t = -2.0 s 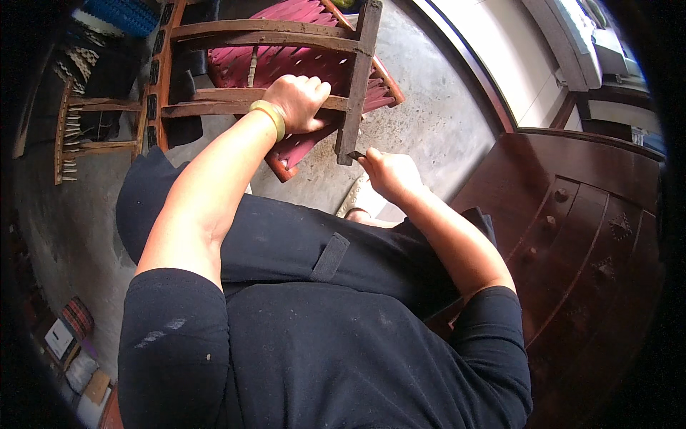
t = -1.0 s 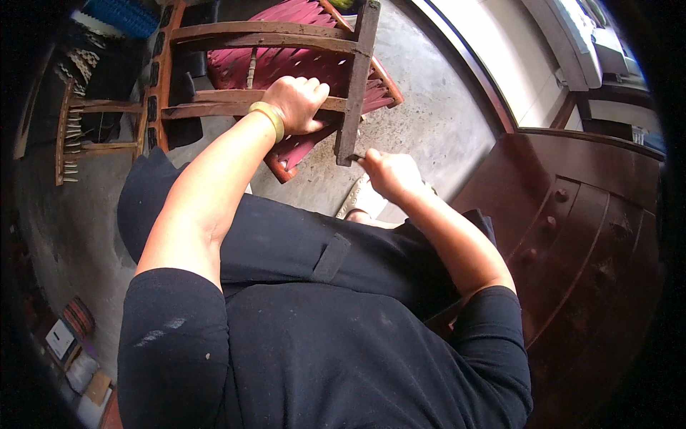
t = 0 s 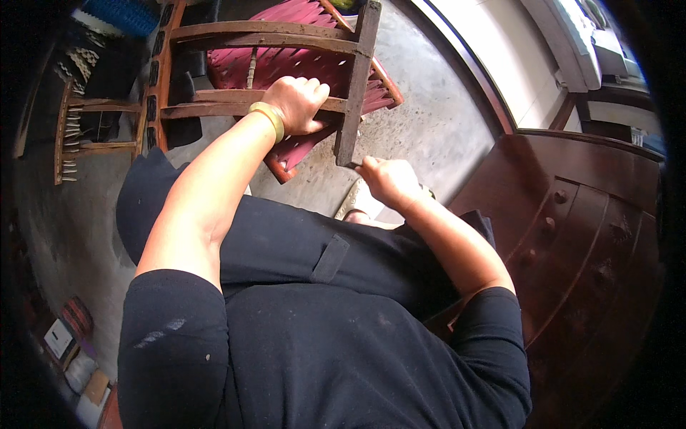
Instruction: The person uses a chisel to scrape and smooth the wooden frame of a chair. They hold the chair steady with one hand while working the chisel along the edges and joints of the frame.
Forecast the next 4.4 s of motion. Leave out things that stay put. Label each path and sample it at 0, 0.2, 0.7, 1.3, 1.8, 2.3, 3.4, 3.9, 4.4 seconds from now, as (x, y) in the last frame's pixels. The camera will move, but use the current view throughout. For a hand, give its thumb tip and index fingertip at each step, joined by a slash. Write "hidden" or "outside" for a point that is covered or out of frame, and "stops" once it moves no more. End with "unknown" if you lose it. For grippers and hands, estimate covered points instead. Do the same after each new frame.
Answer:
black and yellow utility knife: (388, 179) (387, 176) (397, 132) (389, 182) (391, 172) (401, 131) (383, 212) (385, 218) (387, 188)
left hand: (317, 121)/(316, 97) (318, 120)/(316, 96) (319, 121)/(317, 97) (317, 118)/(316, 94) (318, 121)/(317, 97) (318, 120)/(317, 96) (315, 157)/(313, 123) (319, 172)/(311, 148) (325, 151)/(324, 148)
right hand: (358, 170)/(371, 169) (356, 168)/(370, 167) (376, 129)/(374, 124) (364, 189)/(364, 182) (365, 175)/(366, 169) (376, 129)/(376, 123) (376, 184)/(378, 183) (375, 187)/(377, 180) (373, 176)/(382, 177)

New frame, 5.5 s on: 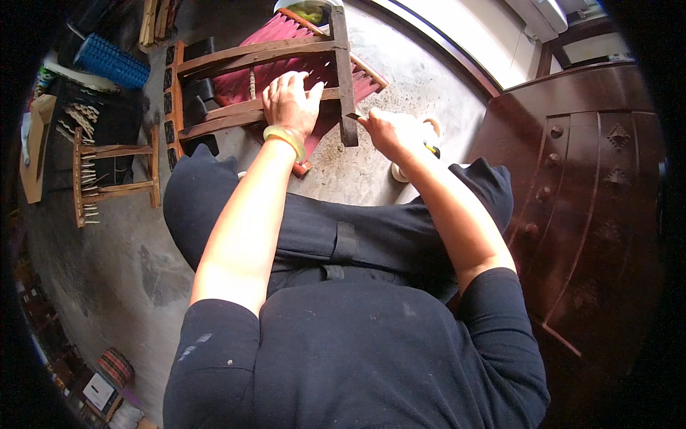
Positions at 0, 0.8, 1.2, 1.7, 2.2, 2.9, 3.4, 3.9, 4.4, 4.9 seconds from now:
black and yellow utility knife: (393, 134) (384, 122) (385, 126) (388, 129) (387, 146) (387, 148) (387, 137) (392, 129) (389, 147) (388, 118)
left hand: (320, 85)/(305, 73) (323, 80)/(314, 87) stops
right hand: (360, 120)/(377, 125) (358, 110)/(371, 117) (355, 119)/(373, 124) (353, 128)/(373, 131) (352, 136)/(371, 138) (354, 137)/(372, 138) (353, 134)/(371, 134) (356, 130)/(375, 130) (356, 143)/(374, 140) (352, 119)/(370, 119)

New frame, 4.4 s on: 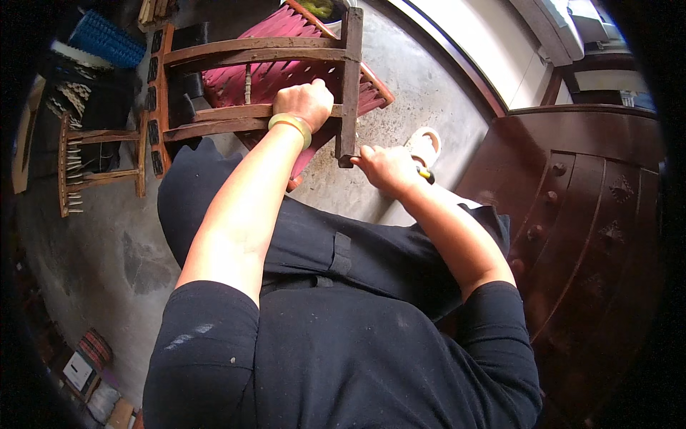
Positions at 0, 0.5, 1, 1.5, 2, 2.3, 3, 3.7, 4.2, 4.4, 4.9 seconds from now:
black and yellow utility knife: (387, 166) (390, 136) (391, 146) (385, 162) (388, 147) (380, 200) (393, 176) (399, 150) (396, 166) (398, 152) (398, 154)
right hand: (353, 158)/(372, 157) (351, 133)/(370, 134) (351, 141)/(370, 142) (349, 152)/(368, 152) (351, 143)/(371, 145) (347, 196)/(365, 193) (370, 168)/(372, 166) (369, 151)/(371, 146) (372, 172)/(374, 168) (371, 154)/(373, 151) (373, 157)/(375, 153)

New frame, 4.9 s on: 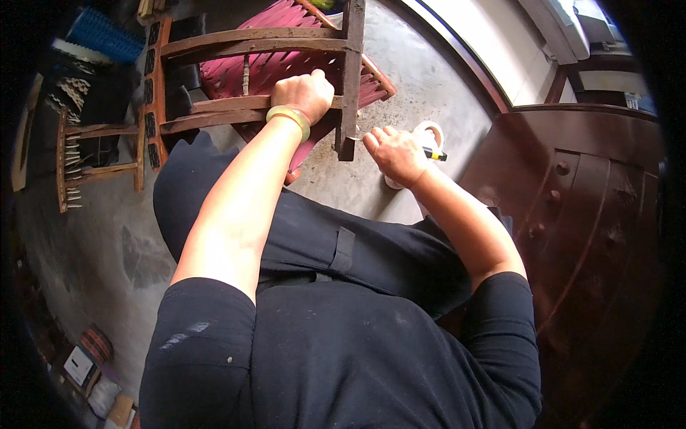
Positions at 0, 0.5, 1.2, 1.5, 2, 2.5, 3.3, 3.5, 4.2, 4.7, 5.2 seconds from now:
black and yellow utility knife: (399, 147) (398, 151) (395, 170) (400, 144) (400, 140) (399, 142) (388, 153) (387, 165) (388, 158) (385, 171) (389, 155)
right hand: (373, 151)/(374, 146) (372, 154)/(373, 150) (372, 171)/(373, 166) (375, 149)/(376, 145) (372, 145)/(374, 141) (374, 146)/(376, 142) (369, 152)/(374, 150) (365, 160)/(370, 160) (367, 155)/(375, 155) (364, 169)/(373, 166) (370, 153)/(376, 154)

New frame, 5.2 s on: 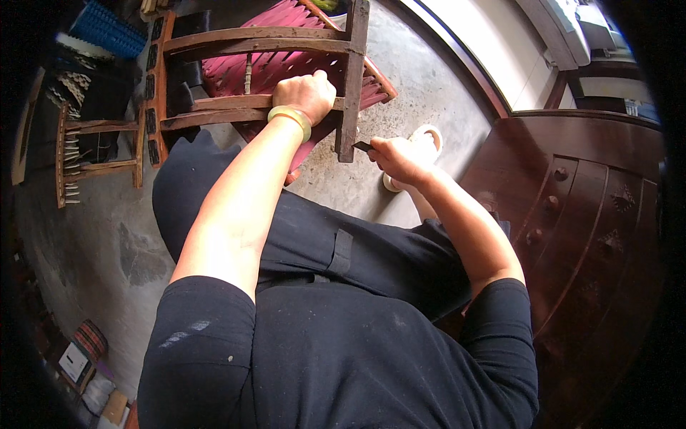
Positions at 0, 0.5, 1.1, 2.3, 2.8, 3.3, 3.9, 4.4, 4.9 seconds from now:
black and yellow utility knife: (389, 159) (393, 144) (400, 129) (399, 133) (387, 175) (383, 165) (382, 176) (384, 169) (390, 180)
right hand: (371, 156)/(376, 157) (372, 140)/(378, 139) (373, 130)/(374, 126) (375, 131)/(377, 127) (364, 167)/(374, 167) (361, 156)/(371, 157) (360, 173)/(370, 173) (361, 162)/(371, 163) (365, 178)/(371, 176)

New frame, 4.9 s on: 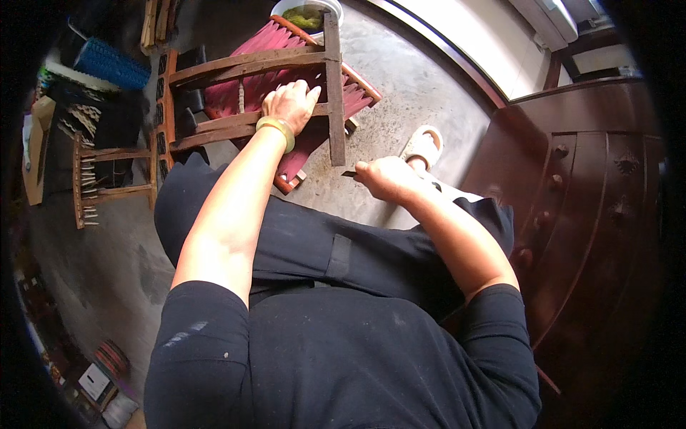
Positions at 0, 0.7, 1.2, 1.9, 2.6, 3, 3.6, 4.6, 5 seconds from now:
black and yellow utility knife: (386, 180) (408, 173) (400, 170) (394, 167) (388, 161) (391, 159) (398, 140) (393, 135) (392, 119)
left hand: (316, 91)/(302, 93) (242, 142)/(238, 104) (212, 144)/(214, 109) (220, 138)/(224, 108) (219, 141)/(224, 106) (216, 135)/(226, 102) (212, 129)/(224, 102) (229, 140)/(234, 116) (308, 113)/(298, 105)
right hand: (361, 180)/(367, 178) (380, 169)/(382, 170) (371, 166)/(375, 166) (367, 165)/(368, 167) (365, 160)/(363, 159) (363, 156)/(363, 154) (377, 136)/(377, 137) (368, 125)/(369, 124) (360, 112)/(365, 112)

